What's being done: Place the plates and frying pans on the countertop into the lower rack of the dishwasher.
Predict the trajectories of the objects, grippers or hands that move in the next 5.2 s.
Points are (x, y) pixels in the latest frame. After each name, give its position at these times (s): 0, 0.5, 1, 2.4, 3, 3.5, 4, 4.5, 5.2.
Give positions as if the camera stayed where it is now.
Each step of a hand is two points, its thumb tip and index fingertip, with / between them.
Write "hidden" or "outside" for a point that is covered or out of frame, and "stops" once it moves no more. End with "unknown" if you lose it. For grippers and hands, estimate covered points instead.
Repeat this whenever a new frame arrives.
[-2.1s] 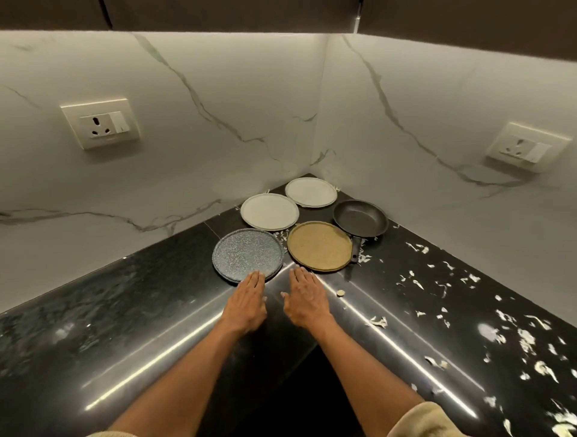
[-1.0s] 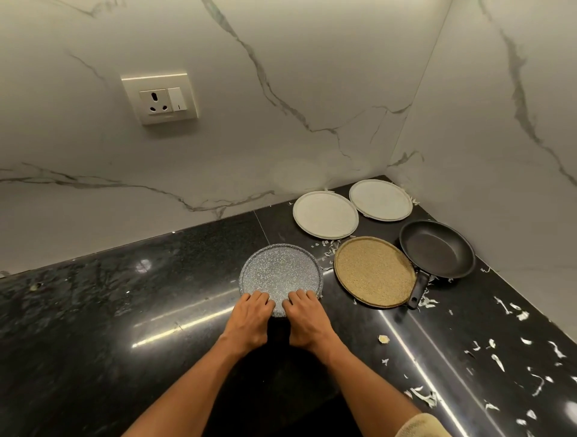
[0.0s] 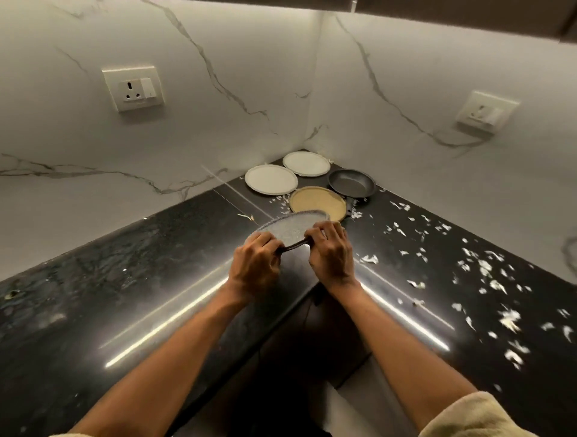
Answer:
grey speckled plate: (290, 229) (373, 337) outside hidden outside outside outside outside outside
left hand: (275, 254)/(280, 250) (355, 376)/(363, 372) outside unknown
right hand: (316, 241)/(310, 236) (411, 371)/(404, 365) outside unknown

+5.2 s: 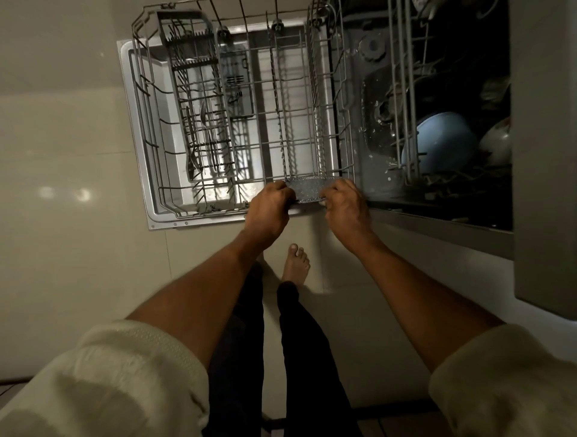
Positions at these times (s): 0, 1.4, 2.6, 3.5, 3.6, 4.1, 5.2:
left hand: (288, 203)/(291, 200) (45, 104)/(26, 22) unknown
right hand: (336, 208)/(322, 198) (58, 86)/(94, 19) unknown

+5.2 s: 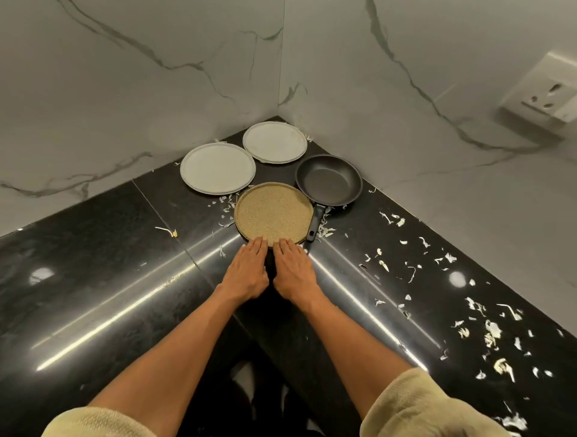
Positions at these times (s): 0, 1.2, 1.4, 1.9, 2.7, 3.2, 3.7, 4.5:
tan speckled plate: (274, 214) (243, 217) (236, 222) (276, 282) outside outside hidden hidden
left hand: (263, 266)/(263, 236) (232, 240)/(238, 240) (226, 243)/(235, 241) (255, 341)/(262, 333) outside outside unknown
right hand: (273, 271)/(276, 238) (273, 241)/(267, 241) (275, 240)/(267, 242) (313, 322)/(300, 322) outside outside unknown

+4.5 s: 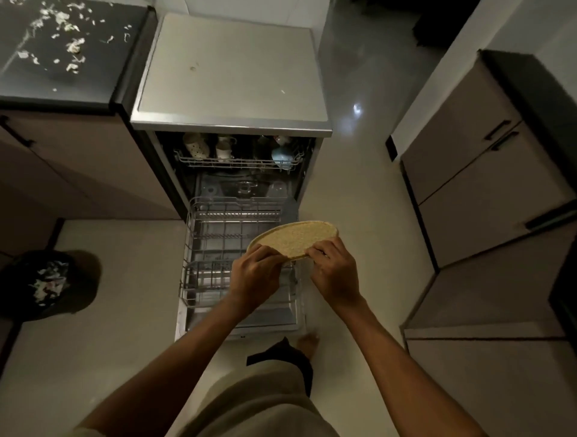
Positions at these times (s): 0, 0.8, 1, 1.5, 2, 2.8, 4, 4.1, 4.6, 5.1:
tan speckled plate: (293, 240) (317, 207) (314, 203) (301, 205) (290, 208) (284, 214) (283, 213) (282, 214) (282, 217) (279, 218)
left hand: (283, 258)/(286, 256) (327, 213)/(327, 213) (325, 210)/(326, 208) (312, 212)/(312, 208) (303, 216)/(301, 211) (294, 220)/(291, 216) (294, 218)/(291, 214) (293, 218)/(289, 215) (294, 222)/(289, 218) (296, 224)/(288, 219)
right hand: (323, 256)/(314, 251) (347, 195)/(336, 198) (339, 186)/(331, 191) (319, 185)/(312, 192) (305, 191)/(300, 196) (296, 200)/(289, 203) (295, 198)/(289, 203) (294, 199)/(288, 204) (293, 202)/(288, 207) (294, 204)/(285, 206)

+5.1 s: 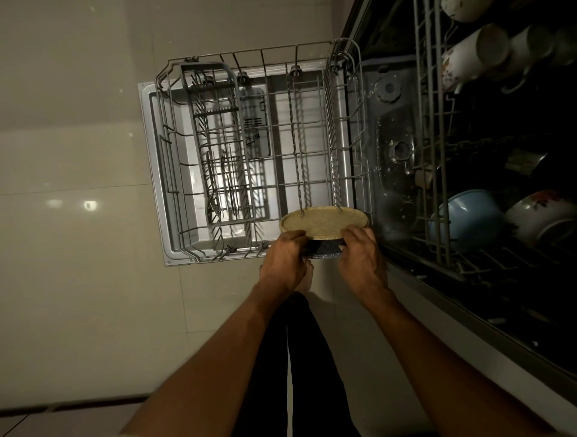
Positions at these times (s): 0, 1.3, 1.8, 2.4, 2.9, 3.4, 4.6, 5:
left hand: (298, 259)/(312, 242) (133, 271)/(123, 196) outside unknown
right hand: (348, 254)/(345, 233) (142, 236)/(156, 179) outside unknown

